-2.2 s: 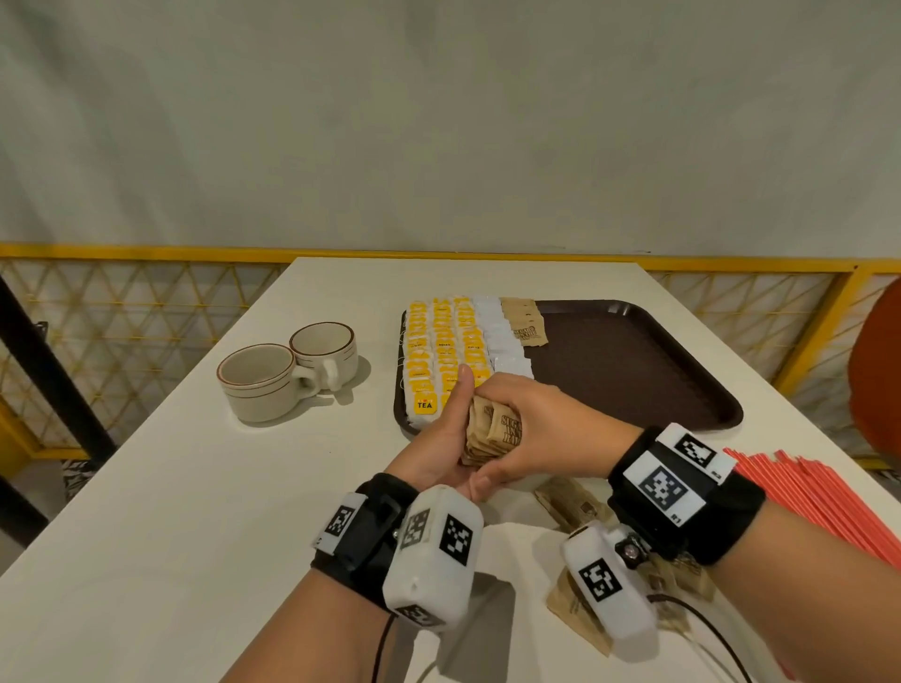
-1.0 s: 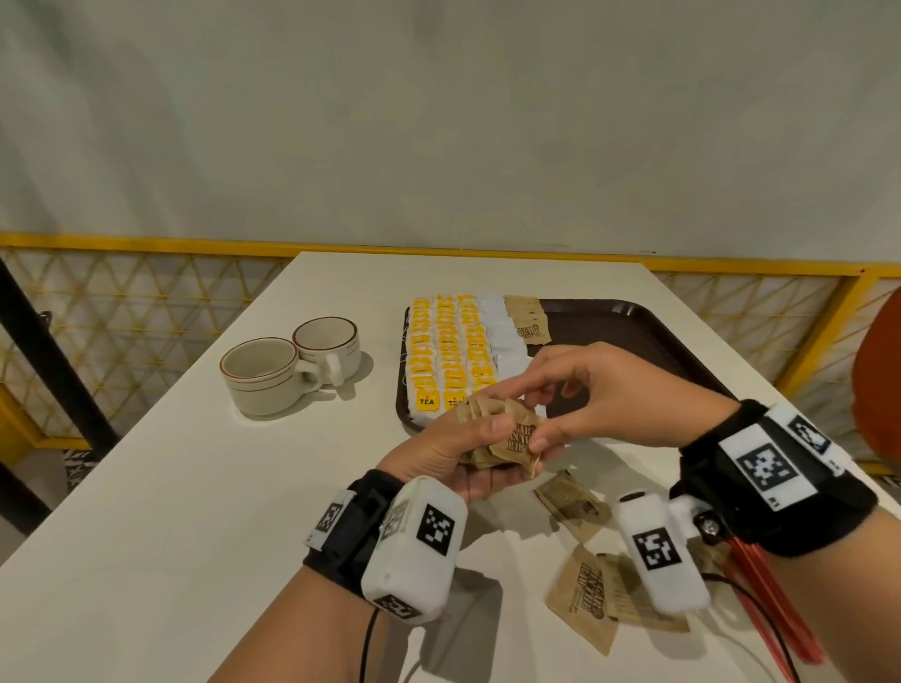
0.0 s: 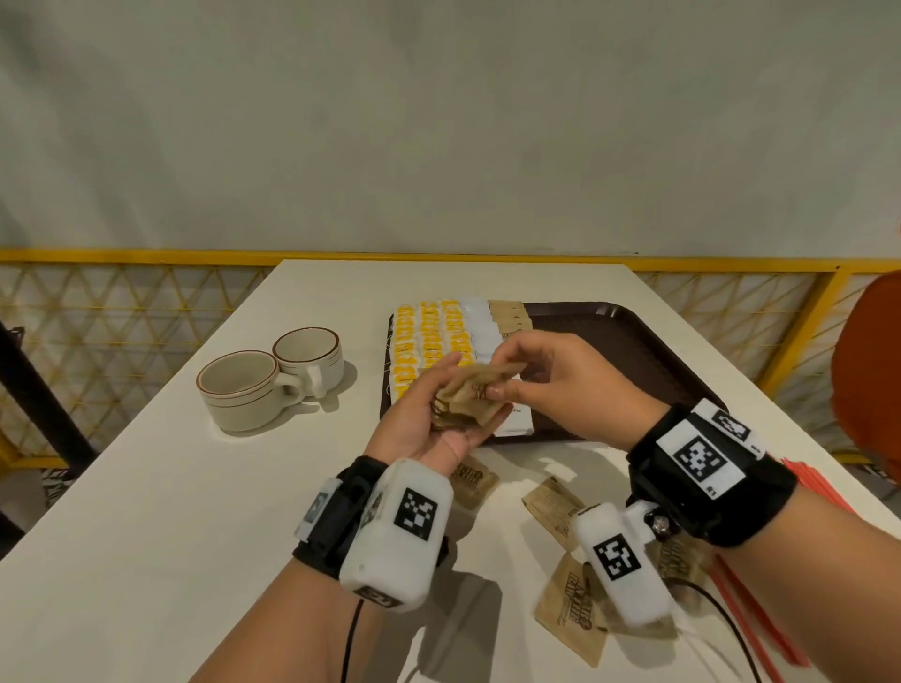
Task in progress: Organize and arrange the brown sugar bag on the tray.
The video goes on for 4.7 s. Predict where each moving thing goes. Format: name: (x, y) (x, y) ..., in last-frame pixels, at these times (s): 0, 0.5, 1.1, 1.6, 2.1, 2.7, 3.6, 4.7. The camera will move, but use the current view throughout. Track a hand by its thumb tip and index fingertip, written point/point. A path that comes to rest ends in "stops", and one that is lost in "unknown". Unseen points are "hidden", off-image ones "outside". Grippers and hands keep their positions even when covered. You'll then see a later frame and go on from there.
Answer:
stack of brown sugar packets: (466, 399) hidden hidden hidden hidden (512, 280) (486, 297) (501, 303)
brown sugar packet: hidden (552, 318) (543, 346) (530, 348) (526, 350) (530, 340) (530, 340) hidden
brown sugar packet: hidden hidden hidden hidden hidden hidden (571, 407) (533, 357)
left hand: (465, 365)/(470, 350) (510, 300)/(514, 311) (521, 320)/(518, 325) (512, 325)/(510, 331) (509, 313)/(522, 303) (538, 257)/(540, 267) (508, 305)/(511, 289) (501, 315)/(523, 302)
right hand: (488, 393)/(490, 380) (556, 316)/(560, 312) (543, 342)/(547, 335) (545, 353)/(546, 338) (538, 340)/(548, 329) (521, 285)/(531, 277) (570, 403)/(557, 377) (539, 354)/(539, 341)

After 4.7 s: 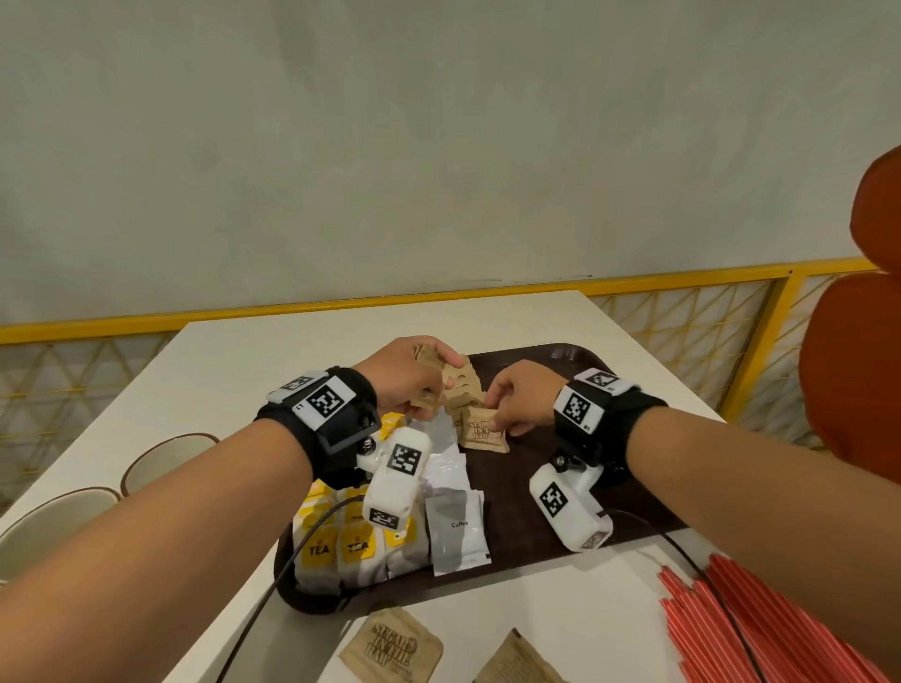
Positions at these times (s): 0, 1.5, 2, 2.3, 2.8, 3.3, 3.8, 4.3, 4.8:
stack of brown sugar packets: (434, 375) hidden hidden hidden (472, 379) hidden hidden hidden hidden
brown sugar packet: hidden (507, 420) (494, 450) (493, 456) (493, 459) (493, 459) (493, 459) hidden hidden
brown sugar packet: hidden hidden hidden hidden hidden (476, 366) (501, 401) (507, 467) (497, 470)
left hand: (435, 389)/(461, 370) (489, 393)/(489, 395) (473, 417)/(467, 414) (455, 378)/(469, 391) (488, 344)/(509, 346) (463, 316)/(502, 319) (504, 353)/(533, 357) (491, 436)/(494, 437) (471, 438)/(467, 434)
right hand: (489, 428)/(487, 411) (512, 415)/(515, 410) (501, 447)/(511, 431) (501, 451)/(510, 433) (498, 398)/(501, 397) (489, 377)/(481, 372) (516, 396)/(518, 400) (529, 468)/(535, 465) (518, 472)/(525, 472)

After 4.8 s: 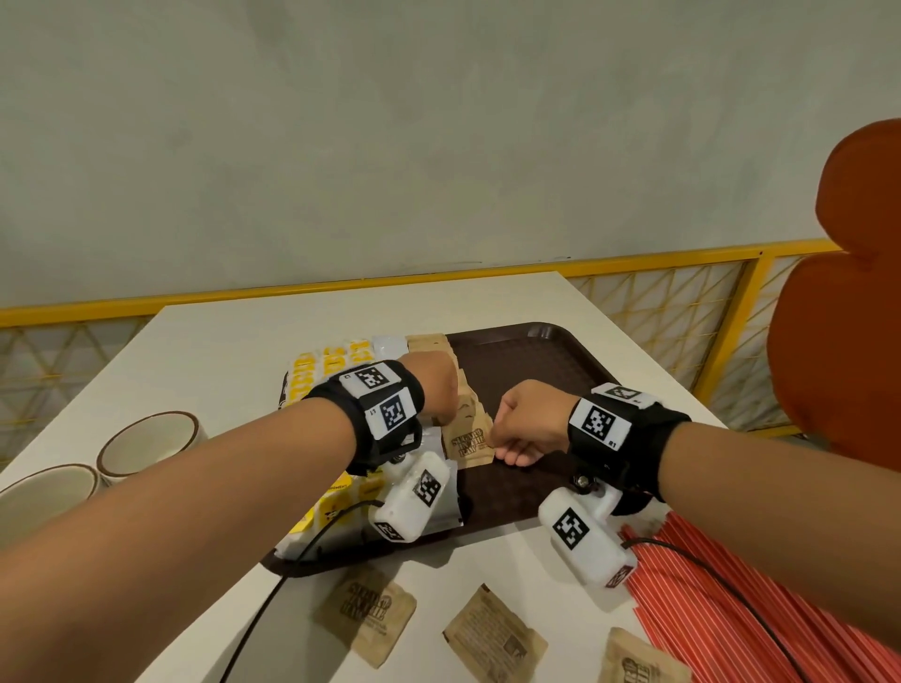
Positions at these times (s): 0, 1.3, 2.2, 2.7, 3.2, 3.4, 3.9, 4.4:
left hand: (447, 412)/(443, 409) (432, 380)/(420, 372) (434, 375)/(421, 372) (431, 378)/(419, 372) (429, 373)/(416, 370) (430, 373)/(418, 367) (435, 388)/(424, 381) (445, 385)/(437, 381)
right hand: (491, 443)/(497, 442) (472, 402)/(477, 393) (471, 397)/(471, 392) (470, 394)/(473, 386) (464, 393)/(473, 383) (462, 396)/(473, 383) (475, 424)/(483, 412) (478, 416)/(485, 403)

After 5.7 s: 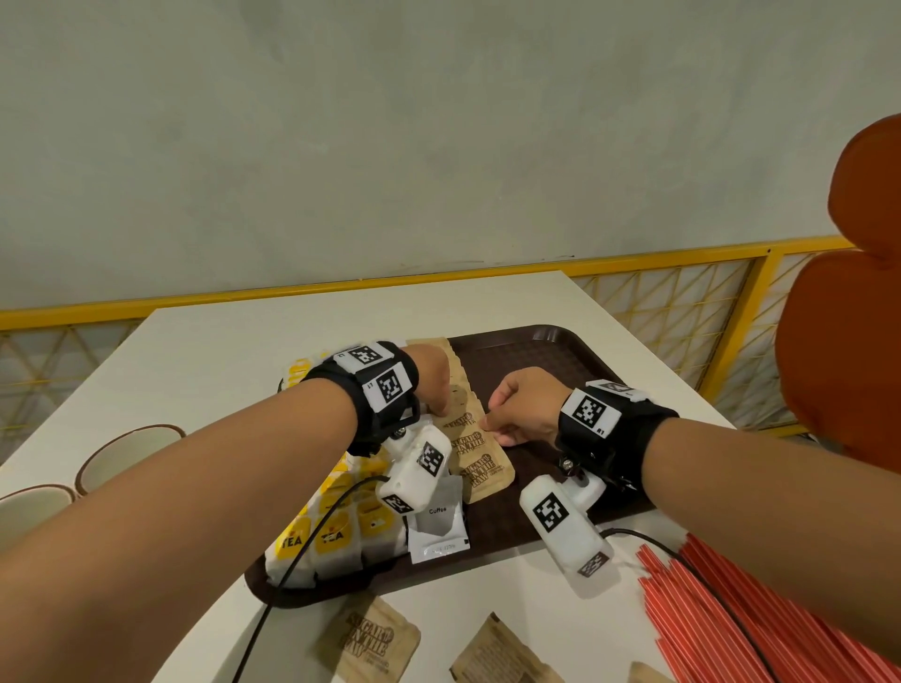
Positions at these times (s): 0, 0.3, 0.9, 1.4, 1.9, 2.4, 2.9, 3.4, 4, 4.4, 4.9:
brown sugar packet: (483, 470) (483, 470) (484, 471) (477, 456) (471, 451) stops
left hand: (451, 405)/(437, 395) (454, 403)/(445, 397) (447, 408)/(436, 399) (455, 421)/(444, 409) (441, 409)/(441, 404) (426, 410)/(426, 406) (385, 386)/(409, 379) (396, 480)/(416, 450) (390, 459)/(423, 456) (404, 464)/(419, 476) (414, 462)/(413, 467)
right hand: (484, 429)/(492, 412) (492, 438)/(490, 410) (478, 451)/(503, 433) (506, 454)/(508, 435) (482, 454)/(502, 440) (481, 476)/(460, 447) (483, 446)/(466, 437) (475, 503)/(442, 470) (447, 521)/(439, 475) (431, 529)/(438, 468) (438, 536)/(438, 462)

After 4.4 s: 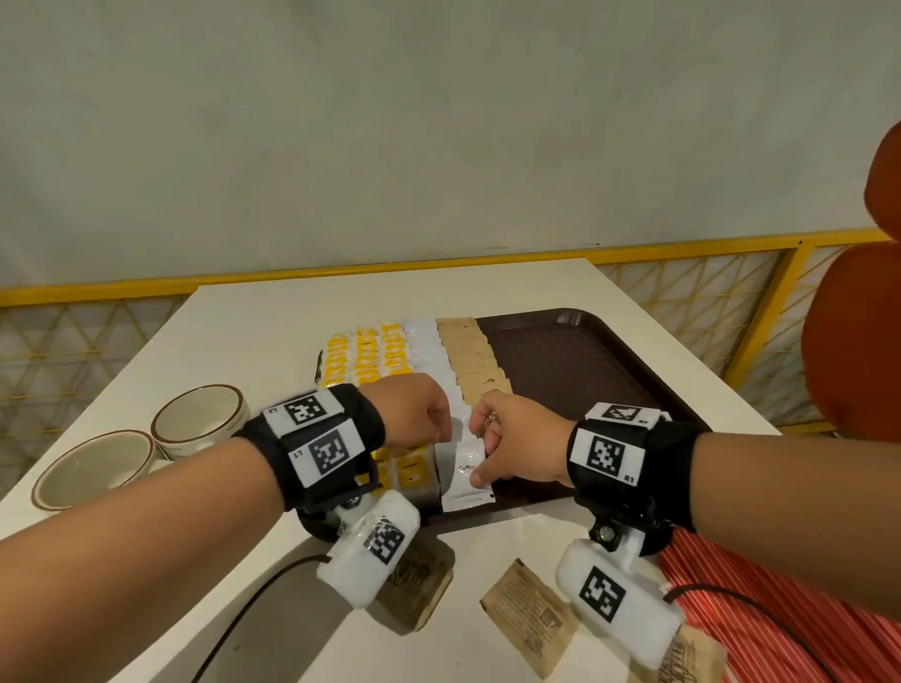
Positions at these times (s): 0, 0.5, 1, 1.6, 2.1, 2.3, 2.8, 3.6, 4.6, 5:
left hand: (438, 427)/(450, 439) (446, 427)/(444, 432) (394, 378)/(422, 369) (395, 383)/(421, 377) (405, 378)/(404, 382) (416, 367)/(410, 370) (415, 369)/(400, 369) (407, 351)/(410, 357) (421, 566)/(439, 552) (409, 619)/(438, 578)
right hand: (462, 484)/(469, 432) (468, 491)/(468, 427) (484, 431)/(470, 388) (480, 411)/(465, 377) (467, 389)/(459, 358) (462, 385)/(454, 359) (466, 385)/(456, 359) (472, 381)/(458, 356) (558, 616)/(539, 576) outside

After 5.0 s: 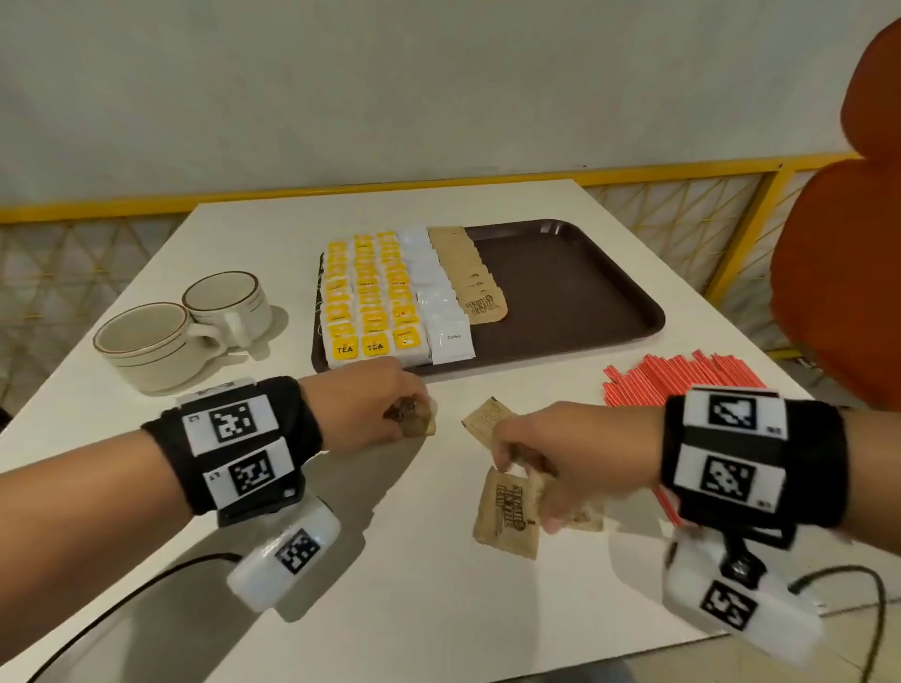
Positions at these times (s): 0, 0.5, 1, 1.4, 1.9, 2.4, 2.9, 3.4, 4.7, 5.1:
brown sugar packet: (412, 417) (420, 427) (411, 425) (413, 406) (413, 396) (412, 386) (412, 374) (402, 364) (425, 349) (408, 340)
brown sugar packet: (487, 421) (487, 421) (487, 421) (487, 421) (487, 421) (511, 425) (432, 310) (439, 313) (438, 303) (465, 286)
brown sugar packet: (587, 517) (587, 517) (587, 517) (587, 517) (587, 517) (588, 465) (479, 322) (474, 347) (472, 352) (489, 331)
brown sugar packet: (507, 513) (490, 504) (532, 413) (587, 374) (614, 429) (584, 433) (491, 300) (497, 322) (499, 323) (514, 312)
brown sugar packet: (549, 500) (513, 502) (544, 421) (594, 379) (618, 434) (588, 439) (487, 306) (483, 332) (481, 337) (496, 316)
left hand: (407, 432)/(429, 408) (430, 423)/(416, 417) (402, 415)/(412, 414) (405, 417)/(419, 414) (467, 380)/(465, 393) (508, 427)/(498, 404) (441, 322)/(449, 300) (404, 311)/(436, 289) (402, 323)/(422, 319) (403, 322)/(434, 308)
right hand: (539, 523)/(503, 468) (503, 543)/(466, 472) (496, 384)/(499, 392) (568, 328)/(562, 376) (618, 470)/(559, 406) (590, 469)/(560, 426) (454, 333)/(453, 316) (453, 341)/(437, 323) (463, 333)/(452, 313) (478, 316)/(472, 300)

